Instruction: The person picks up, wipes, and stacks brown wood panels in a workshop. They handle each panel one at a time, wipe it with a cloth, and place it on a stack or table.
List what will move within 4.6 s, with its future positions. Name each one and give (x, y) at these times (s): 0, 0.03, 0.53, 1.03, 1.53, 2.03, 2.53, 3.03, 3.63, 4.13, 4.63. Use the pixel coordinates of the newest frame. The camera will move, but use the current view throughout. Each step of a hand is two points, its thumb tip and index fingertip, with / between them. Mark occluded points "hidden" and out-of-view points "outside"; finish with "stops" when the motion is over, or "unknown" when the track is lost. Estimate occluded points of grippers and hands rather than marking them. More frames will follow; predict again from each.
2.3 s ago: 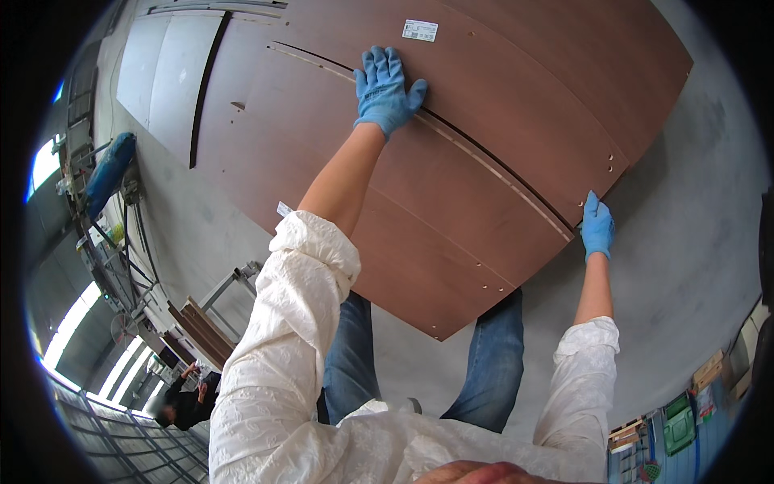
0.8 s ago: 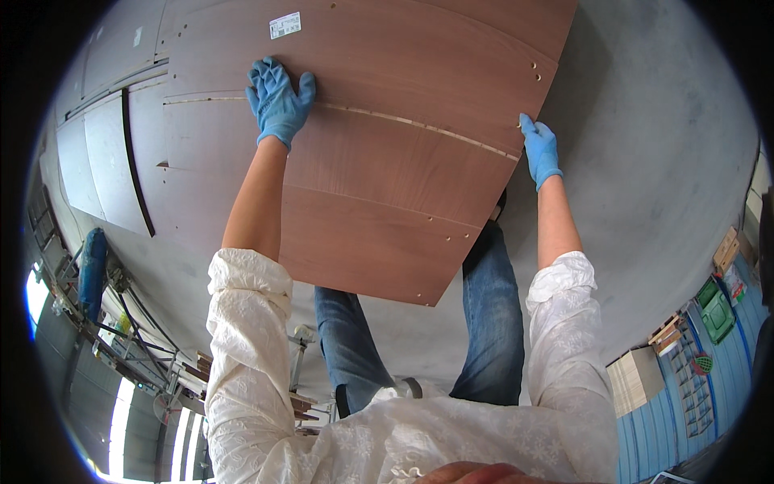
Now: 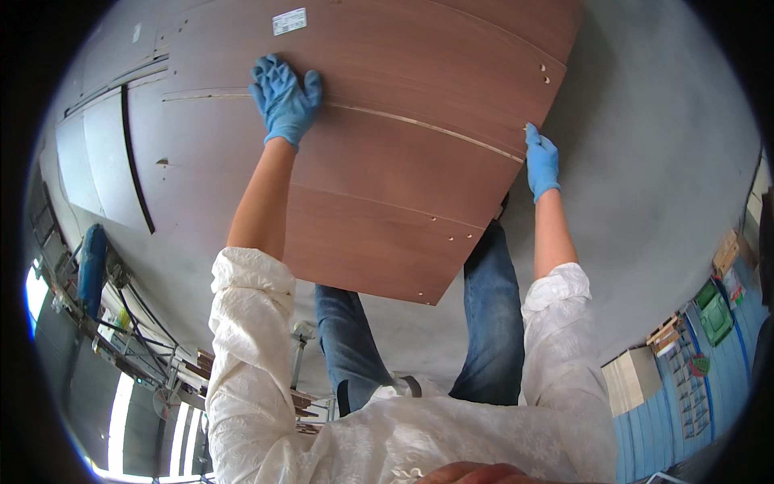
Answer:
long brown wood panel with drilled holes: (351, 48) (350, 48) (355, 27) (347, 42) (347, 42) (347, 42) (347, 42) (347, 42) (347, 42) (347, 42) (444, 89)
left hand: (315, 74)/(271, 56) (315, 74)/(272, 56) (321, 74)/(273, 57) (323, 74)/(276, 56) (326, 125)/(288, 99) (363, 361)/(349, 351) (444, 341)/(412, 317) (530, 200)/(507, 169) (536, 179)/(512, 154) (517, 158)/(501, 140) (499, 157)/(497, 143)
right hand: (529, 124)/(523, 145) (529, 125)/(523, 145) (324, 91)/(320, 64) (599, 285)/(608, 292) (534, 313)/(529, 316) (549, 292)/(540, 293) (572, 259)/(567, 250) (581, 159)/(573, 152) (584, 105)/(580, 77) (549, 82)/(535, 70) (543, 76)/(541, 70)

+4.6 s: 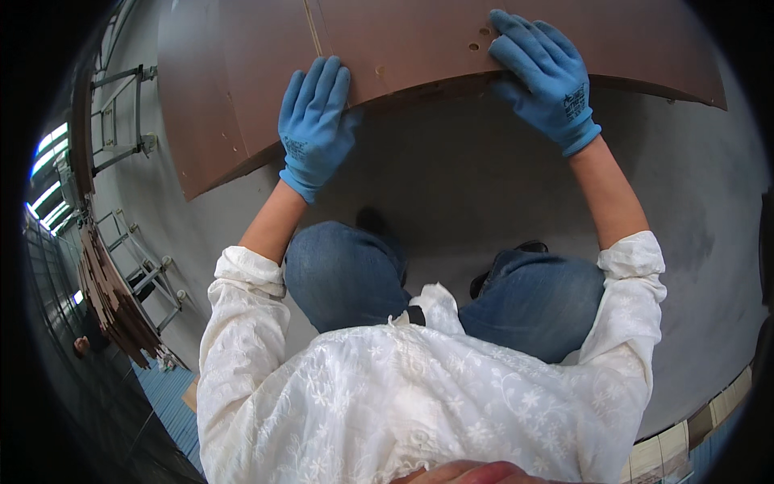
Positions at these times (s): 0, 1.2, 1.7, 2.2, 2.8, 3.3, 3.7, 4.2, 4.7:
long brown wood panel with drilled holes: (405, 30) (438, 31) (441, 30) (441, 29) (440, 29) (410, 13) (407, 21) (415, 24) (415, 28)
left hand: (351, 104)/(350, 68) (433, 91)/(418, 34) (434, 86)/(423, 39) (435, 87)/(423, 39) unknown
right hand: (497, 69)/(495, 42) (482, 78)/(502, 47) (483, 78)/(502, 50) (483, 77)/(502, 49) (483, 73)/(503, 47) (484, 71)/(491, 44) (486, 68)/(494, 42) (494, 69)/(494, 44) (488, 66)/(488, 39)

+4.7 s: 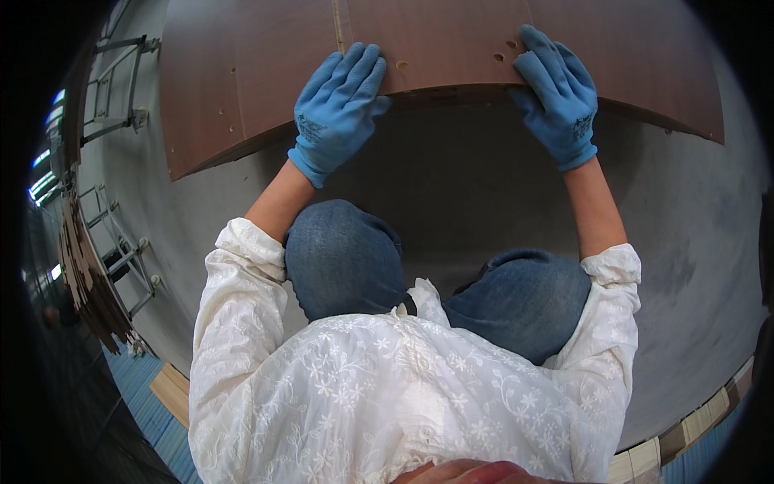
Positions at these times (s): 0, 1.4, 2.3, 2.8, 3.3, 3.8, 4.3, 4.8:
long brown wood panel with drilled holes: (433, 30) outside outside stops
left hand: (381, 92)/(386, 62) (386, 105)/(390, 65) (366, 153)/(364, 101) (322, 295)/(318, 255) (275, 414)/(284, 401) (221, 417)/(238, 414) (106, 302)/(111, 299) (91, 242)/(97, 242)
right hand: (511, 77)/(516, 52) outside outside (507, 123)/(515, 83) (427, 437)/(450, 393) (239, 304)/(275, 288) (148, 258)/(175, 253) (58, 142)/(71, 131)

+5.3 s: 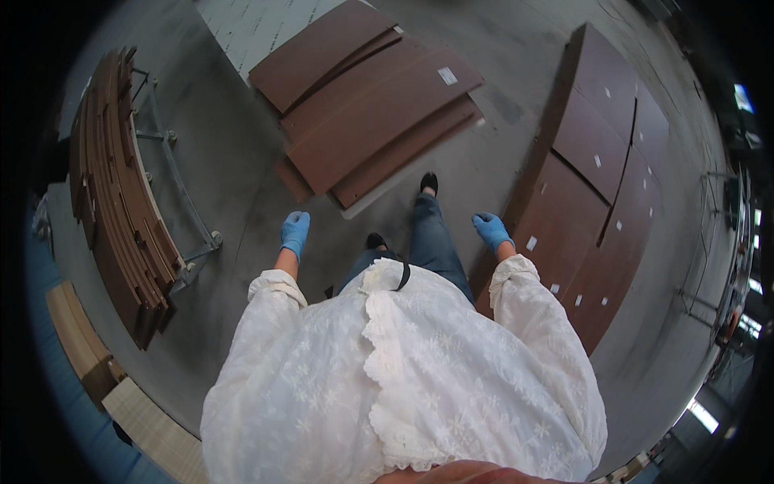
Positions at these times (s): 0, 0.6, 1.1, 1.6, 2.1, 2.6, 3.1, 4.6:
narrow grooved brown wood panel: (381, 119) (387, 115) (378, 110) (336, 64) stops
narrow grooved brown wood panel: (294, 179) (294, 179) (294, 179) (294, 179) (294, 179) (391, 137) (395, 131) (492, 13)
left hand: (306, 213)/(302, 214) (313, 165)/(295, 184) (297, 167)/(300, 184) (256, 115)/(258, 130) (250, 162)/(243, 183) (266, 193)/(283, 201) (270, 172)/(278, 188) (374, 26)/(377, 41)
right hand: (473, 217)/(476, 217) (457, 76)/(470, 67) (454, 57)/(467, 60) (408, 19)/(419, 22) (454, 43)/(467, 45) (473, 66)/(482, 81) (520, 86)/(521, 98) (566, 19)/(565, 28)

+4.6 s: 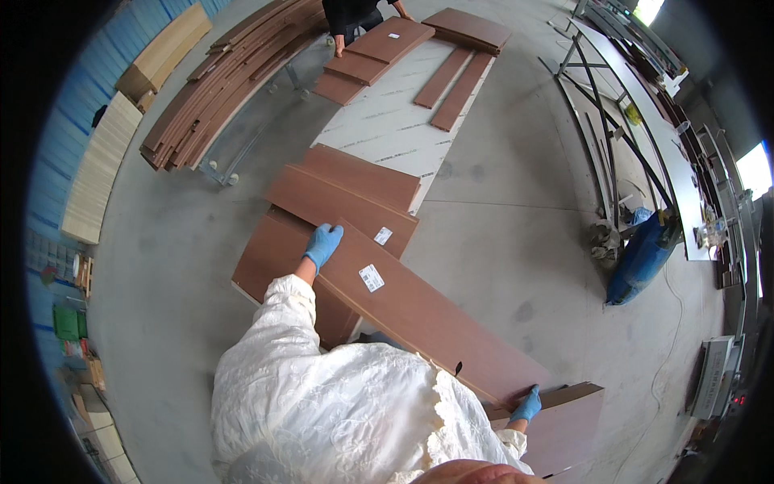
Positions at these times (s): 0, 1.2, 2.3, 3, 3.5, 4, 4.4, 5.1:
narrow grooved brown wood panel: (429, 317) (418, 237) (375, 247) (337, 269) (315, 278) (315, 233) stops
wide brown wood panel with central label: (389, 40) (389, 40) (389, 40) (389, 40) (389, 40) (389, 40) (389, 40) (427, 36)
left hand: (340, 225)/(335, 235) (331, 302)/(336, 318) (396, 354)/(417, 353) (400, 364)/(404, 352) (388, 335)/(402, 349) (403, 174)/(400, 181) (408, 127)/(406, 132) (422, 83)/(409, 95)
right hand: (538, 383)/(529, 386) (476, 151)/(480, 156) (341, 168)/(345, 166) (309, 198)/(303, 192) (404, 153)/(404, 148) (466, 115)/(468, 118) (484, 113)/(485, 115) (453, 50)/(453, 45)

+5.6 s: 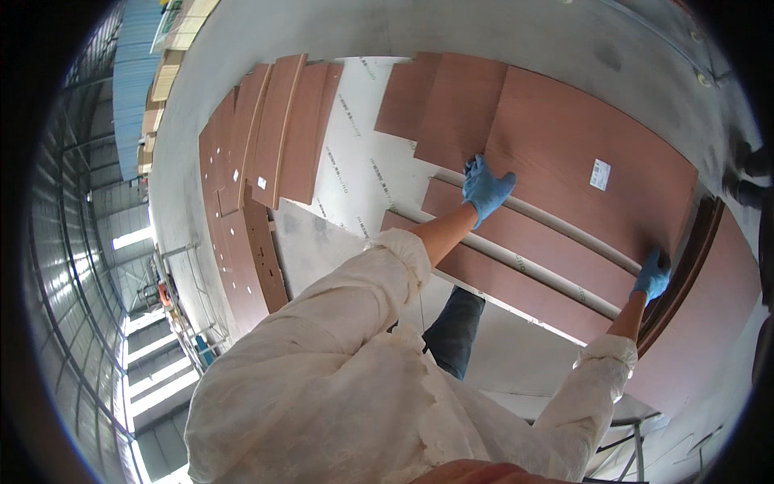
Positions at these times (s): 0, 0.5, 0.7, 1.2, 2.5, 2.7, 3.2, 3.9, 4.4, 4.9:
wide brown wood panel with central label: (587, 169) (580, 171) (534, 169) (314, 134) (276, 141) stops
large wide brown wood panel with off-centre label: (462, 111) (462, 111) (462, 111) (462, 111) (462, 111) (462, 111) (557, 157) (536, 158) (484, 154) (316, 131)
left hand: (510, 175)/(479, 156) (485, 150)/(477, 171) (429, 159)/(434, 176) (281, 201)/(293, 200) (308, 187)/(299, 185) (380, 152)/(388, 155) (429, 137)/(424, 147) (438, 158)/(439, 167) (383, 157)/(391, 166) (268, 207)/(283, 208)
right hand: (657, 248)/(664, 254) (674, 268)/(660, 285) (655, 267)/(648, 270) (420, 98)/(422, 95) (558, 201)/(577, 199) (638, 265)/(648, 277) (644, 252)/(637, 253) (659, 262)/(655, 253) (655, 247)/(650, 233) (386, 78)/(394, 76)

